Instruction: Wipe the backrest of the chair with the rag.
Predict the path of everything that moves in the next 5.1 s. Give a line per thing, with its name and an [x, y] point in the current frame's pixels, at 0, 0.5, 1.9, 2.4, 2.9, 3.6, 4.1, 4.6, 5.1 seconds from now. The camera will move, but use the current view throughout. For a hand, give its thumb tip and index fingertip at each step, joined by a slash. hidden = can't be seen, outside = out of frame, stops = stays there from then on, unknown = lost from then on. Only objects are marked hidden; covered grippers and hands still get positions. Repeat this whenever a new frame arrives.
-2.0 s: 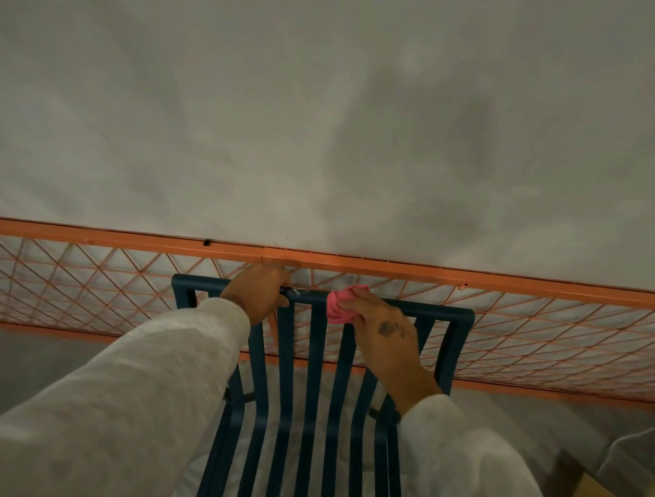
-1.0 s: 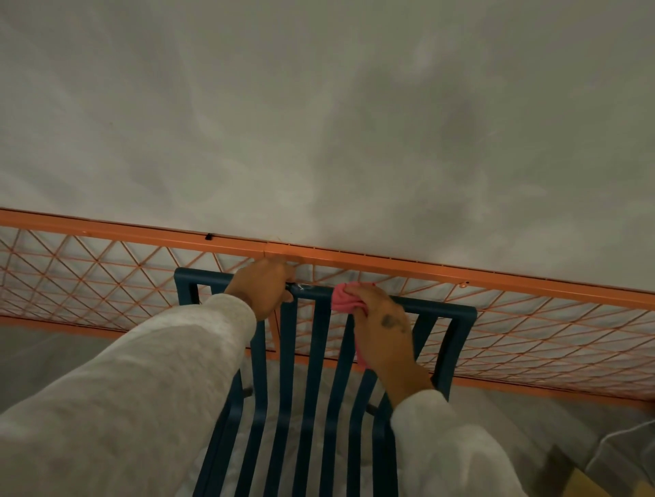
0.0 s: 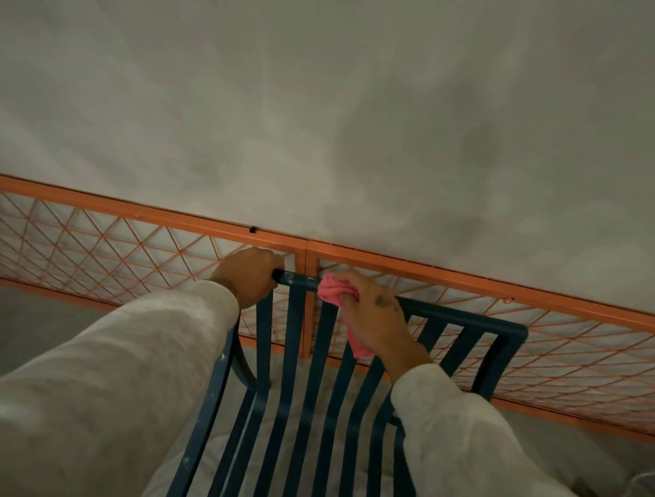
pink rag: [339, 297] [323, 290] [384, 301] [365, 303] [290, 288] [312, 292] [299, 288] [282, 284] [292, 305]
left hand: [274, 276]/[279, 279] [274, 277]/[279, 276] [275, 276]/[280, 269] [246, 278]/[257, 248] [229, 270]/[242, 266] stops
right hand: [338, 288]/[328, 278] [330, 291]/[319, 274] [396, 317]/[389, 286] [353, 271]/[352, 261] [294, 286]/[277, 268] [324, 317]/[303, 284] [326, 326]/[288, 292] [310, 326]/[278, 291] [329, 330]/[282, 304]

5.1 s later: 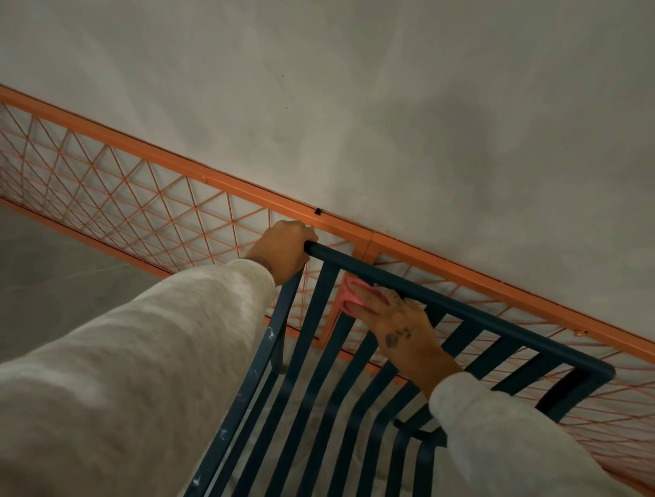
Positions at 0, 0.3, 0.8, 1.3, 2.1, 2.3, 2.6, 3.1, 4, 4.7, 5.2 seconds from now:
pink rag: [354, 296] [351, 331] [318, 324] [358, 282] [311, 262] [285, 255] [271, 319] [259, 343] [269, 330] [276, 324] [280, 324]
left hand: [300, 249]/[312, 242] [302, 248]/[314, 240] [302, 250]/[313, 245] [277, 270]/[298, 248] [282, 280]/[296, 258] [244, 310]/[260, 286] [215, 378]/[230, 359] [221, 398]/[241, 385] [219, 405]/[243, 387] [219, 406]/[241, 389] [217, 410]/[239, 391]
right hand: [389, 329]/[345, 293] [374, 364]/[337, 334] [339, 342]/[306, 321] [354, 272]/[354, 246] [318, 263]/[304, 230] [308, 284]/[266, 250] [295, 341]/[260, 322] [269, 340]/[250, 335] [301, 358]/[254, 331] [317, 341]/[265, 329] [314, 347]/[269, 324]

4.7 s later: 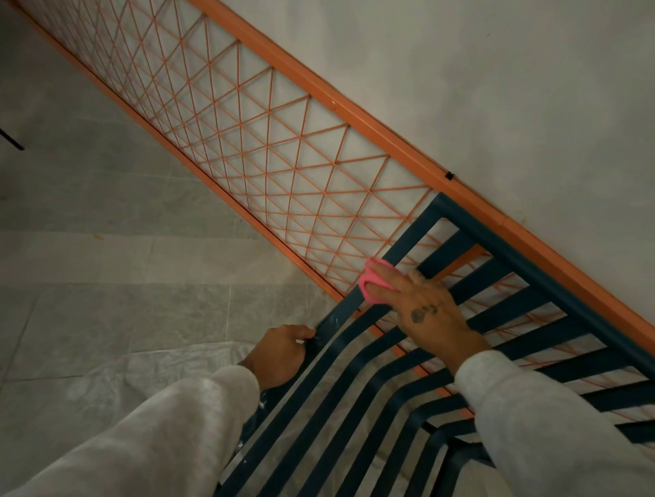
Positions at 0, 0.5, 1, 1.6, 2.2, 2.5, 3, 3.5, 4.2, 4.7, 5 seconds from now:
pink rag: [376, 281] [380, 283] [387, 329] [374, 329] [395, 343] [348, 314] [340, 318] [328, 330] [286, 386] [313, 352] [321, 352]
left hand: [297, 342]/[318, 334] [295, 346]/[316, 335] [329, 307]/[355, 295] [332, 304]/[363, 290] [301, 328]/[320, 309] [277, 359]/[301, 353] [270, 366]/[298, 358] [264, 374]/[293, 365] [247, 395]/[277, 388] [244, 400]/[277, 395] [243, 398]/[274, 388]
right hand: [415, 313]/[363, 282] [410, 318]/[368, 278] [392, 305]/[402, 291] [374, 306]/[374, 291] [385, 318]/[394, 299] [350, 334]/[348, 297] [351, 348]/[330, 314] [333, 355]/[323, 319] [304, 411]/[281, 371] [323, 378]/[308, 334] [352, 375]/[315, 340]

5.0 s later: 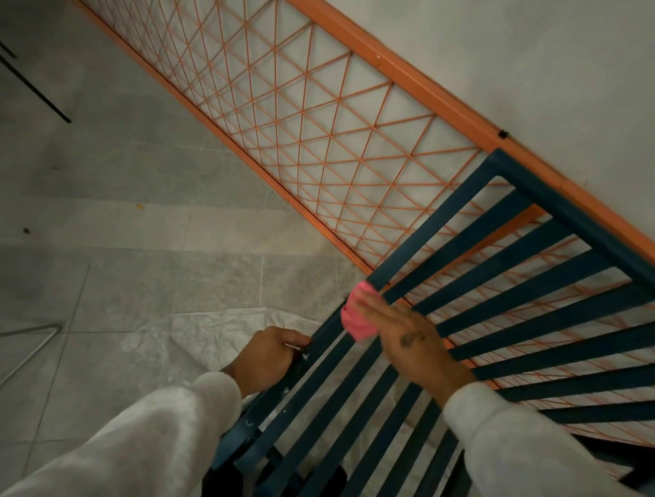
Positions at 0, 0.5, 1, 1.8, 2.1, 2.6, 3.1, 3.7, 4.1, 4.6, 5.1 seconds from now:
pink rag: [361, 312] [317, 373] [326, 354] [233, 455] [296, 386] [266, 407] [244, 447] [233, 484] [269, 439] [307, 472] [282, 421]
left hand: [287, 350]/[315, 343] [259, 381]/[294, 376] [245, 399]/[277, 388] [213, 438]/[245, 423] [195, 451]/[235, 426] [201, 451]/[240, 431] [214, 475]/[236, 440] [225, 470]/[228, 470] [221, 473]/[232, 431] outside/[244, 491] [256, 483]/[259, 441]
right hand: [391, 334]/[356, 299] [319, 357]/[308, 326] [334, 359]/[322, 324] [246, 468]/[226, 421] [306, 406]/[292, 366] [290, 429]/[264, 387] [278, 458]/[231, 439] [228, 453]/[204, 459] [279, 413]/[282, 388] [305, 450]/[308, 434] [280, 452]/[273, 419]

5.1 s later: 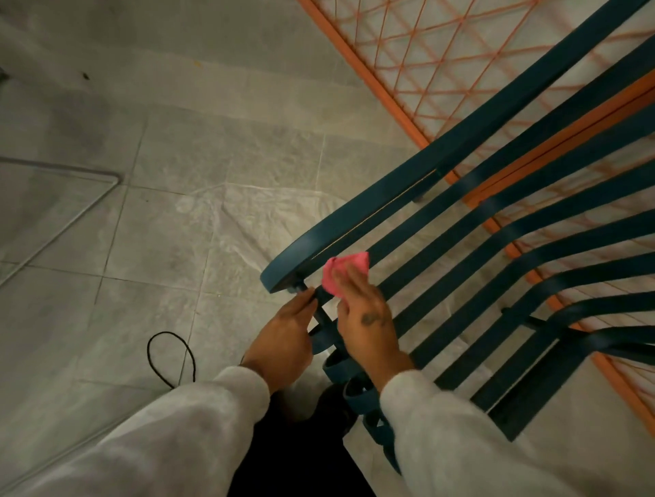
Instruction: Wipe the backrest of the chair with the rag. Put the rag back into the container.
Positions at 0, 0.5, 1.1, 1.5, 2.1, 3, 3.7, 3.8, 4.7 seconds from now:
pink rag: [345, 274] [379, 248] [369, 255] [360, 315] hidden hidden hidden hidden outside
right hand: [339, 305]/[335, 270] [386, 274]/[366, 251] [375, 280]/[363, 251] [365, 309]/[353, 280] unknown

